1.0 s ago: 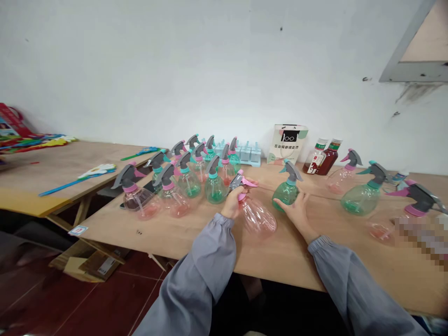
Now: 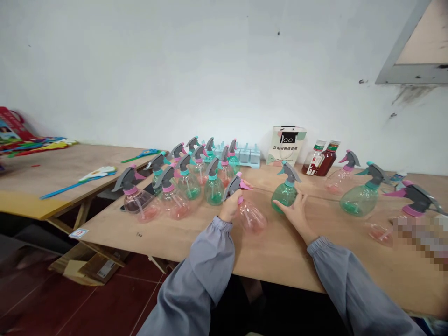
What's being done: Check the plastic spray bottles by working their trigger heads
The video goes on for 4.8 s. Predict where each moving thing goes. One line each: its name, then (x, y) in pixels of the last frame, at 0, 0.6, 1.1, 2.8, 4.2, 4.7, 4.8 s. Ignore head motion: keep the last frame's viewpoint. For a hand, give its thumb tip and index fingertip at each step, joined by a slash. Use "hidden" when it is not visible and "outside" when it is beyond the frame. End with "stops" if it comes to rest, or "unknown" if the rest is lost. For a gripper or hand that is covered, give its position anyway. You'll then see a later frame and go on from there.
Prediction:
pink spray bottle with grey trigger head: (247, 207) (199, 204) stops
green spray bottle with grey trigger head: (286, 191) (285, 192) (282, 195) (254, 215) hidden (253, 204) (253, 202)
pink spray bottle with grey trigger head: (395, 219) (395, 219) (395, 219) (316, 202) (297, 193) stops
left hand: (244, 189)/(244, 187) (205, 185)/(203, 185) unknown
right hand: (273, 201)/(293, 187) (274, 201)/(293, 188) (273, 202)/(289, 190) (305, 209)/(319, 197) (290, 202)/(304, 189) (293, 202)/(307, 190) (294, 202)/(307, 190)

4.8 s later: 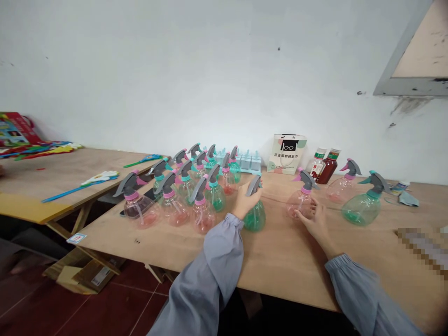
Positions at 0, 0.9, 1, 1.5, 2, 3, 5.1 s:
green spray bottle with grey trigger head: (253, 209) (257, 202) (259, 197) (259, 171) (263, 169) stops
pink spray bottle with grey trigger head: (301, 200) (302, 200) (301, 201) (293, 204) (291, 206) (260, 210) (253, 223)
left hand: (260, 190)/(263, 186) (263, 214)/(246, 194) (263, 213)/(249, 194) (263, 183)/(251, 172) (274, 180)/(266, 167) (255, 197)/(260, 191) (253, 206)/(254, 204)
right hand: (295, 210)/(308, 198) (295, 210)/(309, 197) (295, 210)/(309, 197) (288, 215)/(300, 200) (281, 219)/(296, 205) unknown

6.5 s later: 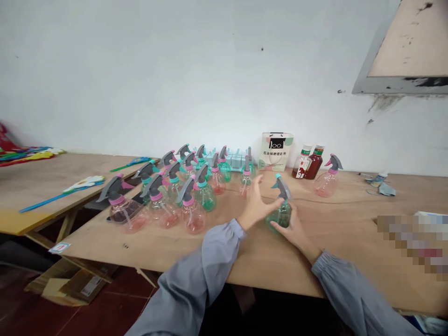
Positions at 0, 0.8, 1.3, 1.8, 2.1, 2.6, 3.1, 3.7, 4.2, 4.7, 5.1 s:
green spray bottle with grey trigger head: (280, 208) (241, 222) (240, 227) (241, 229) (241, 231) (242, 227) (240, 208) (243, 199) (242, 185) stops
pink spray bottle with grey trigger head: (327, 179) (327, 179) (327, 179) (327, 179) (327, 179) (327, 179) (327, 179) (328, 180) (326, 182) (277, 218) (246, 211)
left hand: (280, 200)/(263, 175) (238, 197)/(238, 195) (238, 202)/(240, 199) (240, 202)/(241, 198) (242, 205)/(244, 202) (241, 204)/(242, 200) (247, 191)/(249, 184) (254, 182)/(249, 175) (252, 204)/(236, 181) (286, 216)/(274, 191) (248, 192)/(250, 188)
right hand: (271, 221)/(283, 201) (292, 200)/(294, 195) (294, 197)/(296, 196) (293, 197)/(296, 197) (293, 198)/(295, 197) (293, 198)/(296, 197) (294, 198)/(296, 197) (316, 187)/(341, 187) (313, 188)/(337, 187) (267, 238)/(284, 218) (282, 216)/(288, 202)

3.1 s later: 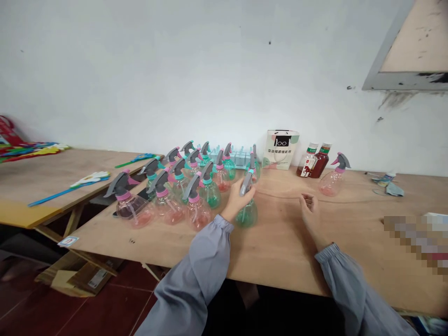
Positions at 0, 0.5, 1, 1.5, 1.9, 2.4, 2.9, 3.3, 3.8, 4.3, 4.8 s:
green spray bottle with grey trigger head: (246, 205) (249, 196) (250, 182) stops
pink spray bottle with grey trigger head: (333, 178) (334, 179) (332, 180) (284, 216) (254, 208) (254, 230) (256, 229) (255, 230) (250, 227) (236, 220) (268, 229)
left hand: (253, 188)/(255, 181) (260, 180)/(254, 173) (259, 202)/(243, 178) (293, 214)/(280, 188) (255, 189)/(257, 185) (252, 204)/(254, 201) (252, 204)/(253, 201) (251, 206)/(250, 206) (246, 209)/(247, 209) (248, 204)/(245, 197) (276, 247)/(268, 222)
right hand: (300, 196)/(302, 195) (322, 185)/(348, 186) (319, 186)/(344, 186) (272, 236)/(289, 216) (288, 214)/(294, 200) (304, 197)/(305, 197) (301, 197)/(302, 198) (301, 197)/(302, 199) (302, 198)/(302, 199) (300, 198)/(300, 199) (255, 223)/(264, 193)

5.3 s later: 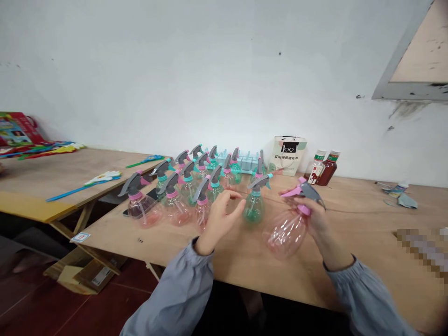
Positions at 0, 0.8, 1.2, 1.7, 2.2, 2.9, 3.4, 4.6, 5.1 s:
pink spray bottle with grey trigger head: (290, 227) (283, 228) (280, 231) (282, 234) (282, 233) (279, 232) (279, 233) (336, 208) (339, 200)
left hand: (244, 205)/(242, 201) (258, 213)/(247, 186) (260, 213)/(246, 191) (257, 211)/(248, 192) stops
right hand: (291, 197)/(287, 193) (288, 201)/(283, 192) (286, 204)/(281, 197) (286, 207)/(281, 199) (289, 209)/(288, 206) (288, 209)/(285, 201) (290, 210)/(289, 204) (338, 192)/(337, 192) (327, 205)/(348, 200)

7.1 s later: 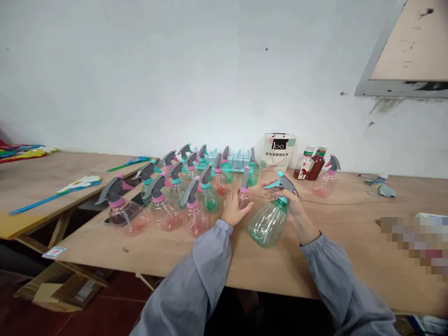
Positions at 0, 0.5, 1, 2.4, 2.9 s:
green spray bottle with grey trigger head: (270, 217) (264, 226) (266, 235) (345, 204) hidden
right hand: (274, 193)/(273, 184) (272, 200)/(268, 190) (269, 204)/(264, 199) (345, 184)/(346, 184) unknown

